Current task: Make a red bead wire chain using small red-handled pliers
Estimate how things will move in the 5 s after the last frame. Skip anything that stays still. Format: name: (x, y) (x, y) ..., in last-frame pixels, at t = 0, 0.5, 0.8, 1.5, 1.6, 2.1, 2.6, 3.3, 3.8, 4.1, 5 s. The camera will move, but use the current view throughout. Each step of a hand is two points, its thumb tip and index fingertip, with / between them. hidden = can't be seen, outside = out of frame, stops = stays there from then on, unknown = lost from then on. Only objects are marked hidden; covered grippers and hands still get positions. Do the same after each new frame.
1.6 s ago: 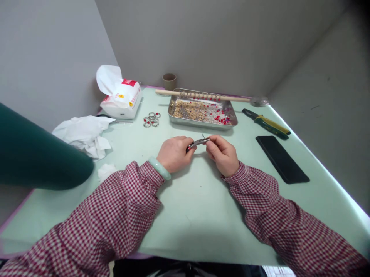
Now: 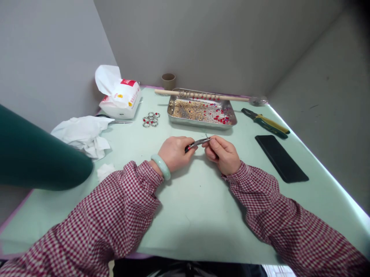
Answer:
right hand: (211, 140)/(204, 146) (206, 141)/(202, 146) (209, 141)/(205, 148) (212, 146)/(211, 154) (212, 146)/(212, 154) (212, 145)/(212, 153) (212, 145)/(214, 155) (210, 143)/(210, 151) (209, 141)/(206, 148) stops

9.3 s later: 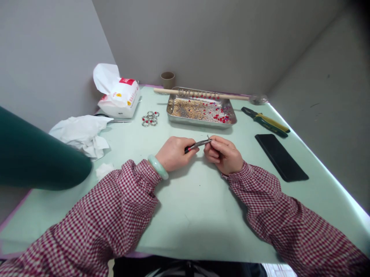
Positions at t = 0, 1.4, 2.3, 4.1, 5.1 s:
left hand: (197, 149)/(190, 155) (196, 151)/(195, 154) (200, 151)/(200, 141) (227, 227)/(227, 211) (189, 151)/(189, 146)
right hand: (210, 141)/(208, 150) (212, 144)/(216, 154) (203, 139)/(198, 137) (205, 139)/(202, 138) (203, 142)/(200, 136)

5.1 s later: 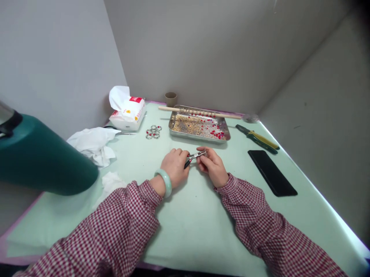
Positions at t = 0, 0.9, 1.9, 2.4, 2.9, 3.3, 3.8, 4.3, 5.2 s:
left hand: (188, 163)/(188, 159) (190, 165)/(190, 159) (193, 164)/(192, 162) (191, 164)/(189, 165) (191, 167)/(194, 168) (192, 169)/(195, 167) (193, 164)/(194, 163) stops
right hand: (200, 156)/(198, 150) (202, 154)/(201, 157) (204, 153)/(199, 154) (203, 154)/(200, 157) (204, 155)/(201, 159) (204, 155)/(198, 160) (203, 154)/(198, 157) stops

